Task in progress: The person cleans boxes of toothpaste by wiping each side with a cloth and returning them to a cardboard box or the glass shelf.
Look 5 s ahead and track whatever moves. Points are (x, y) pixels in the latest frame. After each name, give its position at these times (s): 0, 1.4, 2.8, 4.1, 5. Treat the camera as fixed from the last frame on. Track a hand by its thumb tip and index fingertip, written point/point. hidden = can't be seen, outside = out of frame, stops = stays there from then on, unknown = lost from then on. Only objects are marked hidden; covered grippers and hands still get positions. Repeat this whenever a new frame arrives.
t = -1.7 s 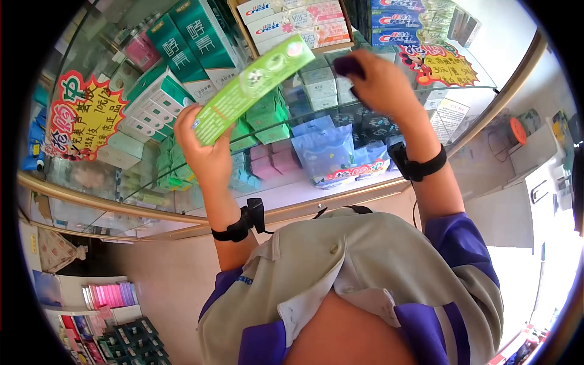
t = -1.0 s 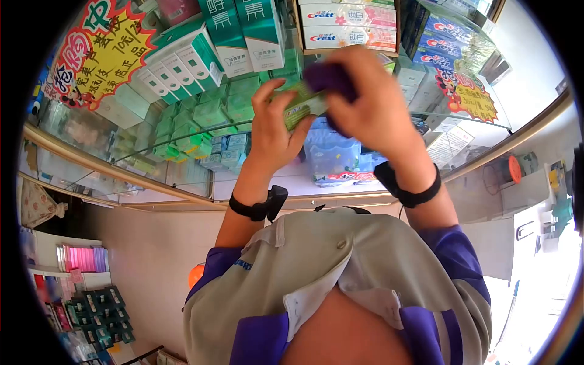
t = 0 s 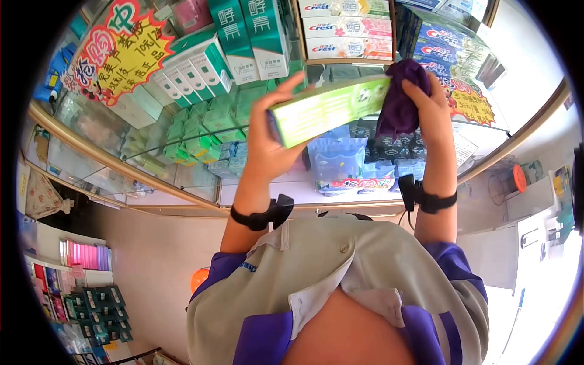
green and blue Crest toothpaste box: (330, 108) (286, 167) (460, 53) (458, 22) (461, 27)
purple cloth: (401, 99) (340, 144) (502, 115) (483, 70) (441, 108)
left hand: (320, 123)/(293, 90) (290, 158)/(298, 127) (407, 2)/(409, 8) (434, 31)/(422, 10) (442, 100)/(439, 79)
right hand: (406, 77)/(409, 66) (348, 140)/(333, 124) (494, 100)/(506, 72) (482, 41)/(479, 38) (446, 82)/(445, 74)

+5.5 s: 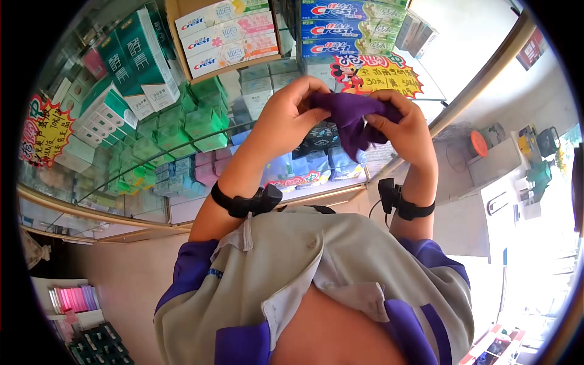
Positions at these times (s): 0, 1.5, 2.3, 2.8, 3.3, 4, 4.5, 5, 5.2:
purple cloth: (354, 117) (393, 93) (386, 80) (358, 80) (293, 70) (342, 98) (314, 112) (244, 134) (185, 152)
left hand: (326, 112)/(327, 93) (352, 115)/(366, 94) (353, 115)/(366, 96) (347, 133)/(356, 113) (249, 91)/(263, 73) (300, 108)/(320, 97) (285, 129)/(298, 110) (209, 151)/(212, 142) (159, 169)/(158, 162)
right hand: (366, 116)/(367, 99) (428, 91)/(428, 84) (419, 60)/(417, 54) (373, 51)/(363, 43) (334, 57)/(327, 45) (372, 101)/(364, 78) (320, 131)/(313, 122) (270, 135)/(273, 125) (209, 150)/(209, 142)

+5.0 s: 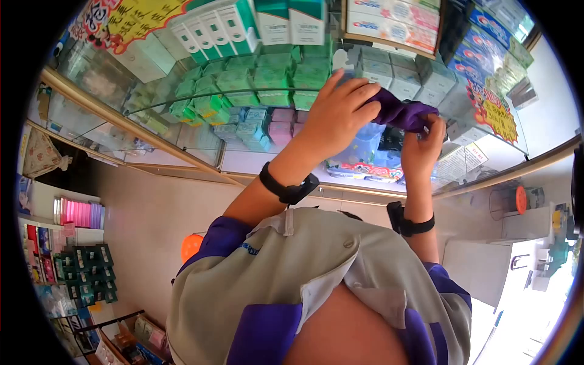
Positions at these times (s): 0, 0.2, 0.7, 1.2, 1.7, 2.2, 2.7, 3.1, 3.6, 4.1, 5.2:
purple cloth: (400, 112) (328, 99) (240, 102) (362, 111) (449, 137) (445, 120) (450, 98) (447, 105) (423, 162) (417, 177) (432, 137)
small white wrapped pack: (438, 78) (438, 78) (438, 78) (438, 78) (438, 78) hidden hidden hidden (421, 134) (406, 149) (417, 137)
left hand: (364, 111)/(375, 104) (287, 104)/(291, 95) (217, 107)/(219, 97) (338, 108)/(346, 103) (444, 153)/(454, 149) (448, 120)/(448, 105) (436, 83)/(431, 61) (441, 89)/(437, 63) (411, 143)/(415, 117) (399, 162)/(396, 135) (409, 150)/(414, 123)
right hand: (412, 123)/(421, 116) (347, 109)/(356, 101) (263, 114)/(260, 99) (369, 119)/(381, 112) (444, 129)/(444, 121) (466, 105)/(458, 97) (465, 99)/(461, 90) (458, 99)/(457, 90) (429, 151)/(432, 147) (422, 167)/(421, 160) (434, 153)/(440, 137)

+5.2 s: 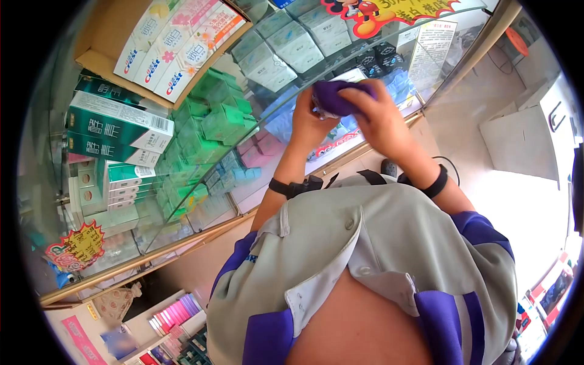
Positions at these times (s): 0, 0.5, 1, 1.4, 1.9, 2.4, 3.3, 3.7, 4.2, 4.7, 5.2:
purple cloth: (338, 97) (318, 105) (329, 98) (376, 67) (381, 78) (371, 78) (371, 94) (352, 91) (376, 75) (358, 105) (338, 38)
small white wrapped pack: (339, 91) (341, 85) (316, 99) (323, 94) (327, 94) (321, 99) (339, 140) (325, 108) (326, 96) (314, 75) (299, 14)
left hand: (341, 115)/(322, 83) (336, 109)/(329, 84) (332, 114)/(314, 80) (325, 114)/(304, 80) (327, 109)/(308, 75) (312, 93)/(307, 75) (345, 146)/(321, 84) (308, 88)/(325, 86) (304, 87)/(325, 82) (316, 69)/(312, 62) (303, 24)/(280, 13)
right hand: (358, 108)/(344, 90) (331, 122)/(320, 98) (340, 109)/(331, 85) (379, 71)/(378, 49) (382, 60)/(377, 50) (377, 78)/(375, 59) (364, 88)/(357, 73) (355, 98)/(352, 74) (379, 83)/(377, 62) (363, 95)/(351, 63) (340, 38)/(330, 13)

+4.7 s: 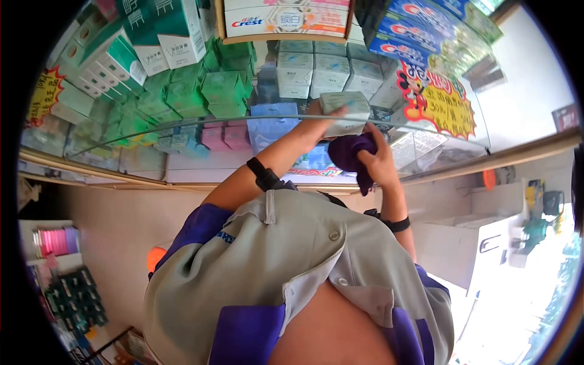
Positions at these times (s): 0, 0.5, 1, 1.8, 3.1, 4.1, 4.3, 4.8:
purple cloth: (351, 155) (371, 98) (371, 98) (321, 98) (311, 154) (291, 148) (281, 147) (299, 140)
small white wrapped pack: (345, 112) (369, 64) stops
small white wrapped pack: (296, 62) (296, 62) (296, 62) (287, 64) (299, 129) (288, 143) (280, 143) (289, 146)
left hand: (348, 109)/(343, 101) (360, 70)/(354, 49) (355, 75)/(352, 61) (304, 70)/(305, 47) (293, 141)/(292, 115) (289, 158)/(286, 136) stops
right hand: (361, 150)/(368, 122) (373, 99)/(382, 77) (371, 92)/(383, 76) (322, 93)/(327, 64) (316, 148)/(320, 123) (290, 149)/(287, 136) (285, 148)/(279, 136) (302, 139)/(299, 127)

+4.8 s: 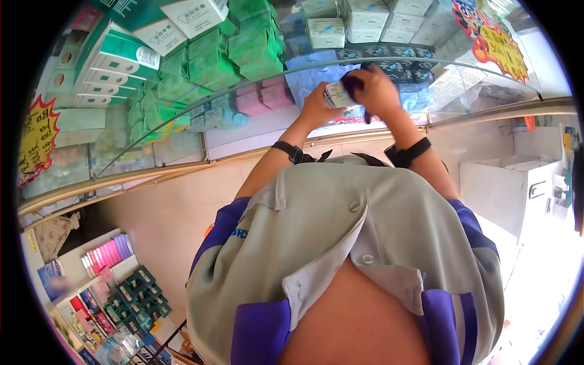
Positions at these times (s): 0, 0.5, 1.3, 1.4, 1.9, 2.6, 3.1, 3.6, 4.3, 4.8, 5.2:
purple cloth: (354, 87) (380, 87) (374, 66) (358, 60) (396, 76) (370, 86) (373, 81) (405, 79) (348, 102) (306, 113) (299, 107)
small white wrapped pack: (339, 95) (338, 70) (336, 68) (335, 77) (351, 73) (321, 87) (326, 79) (361, 66) (317, 79) (254, 93) (247, 97)
left hand: (344, 109)/(334, 88) (334, 74)/(329, 58) (321, 51)/(328, 47) (329, 52)/(338, 50) (330, 45)/(354, 56) (340, 57)/(362, 62) (328, 60)/(352, 63) (330, 49)/(361, 49) (315, 80)/(301, 72) (262, 105)/(238, 91) (293, 119)/(286, 100)
right hand: (358, 85)/(350, 73) (380, 75)/(381, 63) (377, 71)/(374, 51) (362, 74)/(359, 54) (393, 78)/(395, 57) (372, 103)/(367, 81) (373, 91)/(370, 72) (407, 72)/(407, 59) (350, 98)/(348, 85) (303, 106)/(304, 96) (301, 94)/(306, 90)

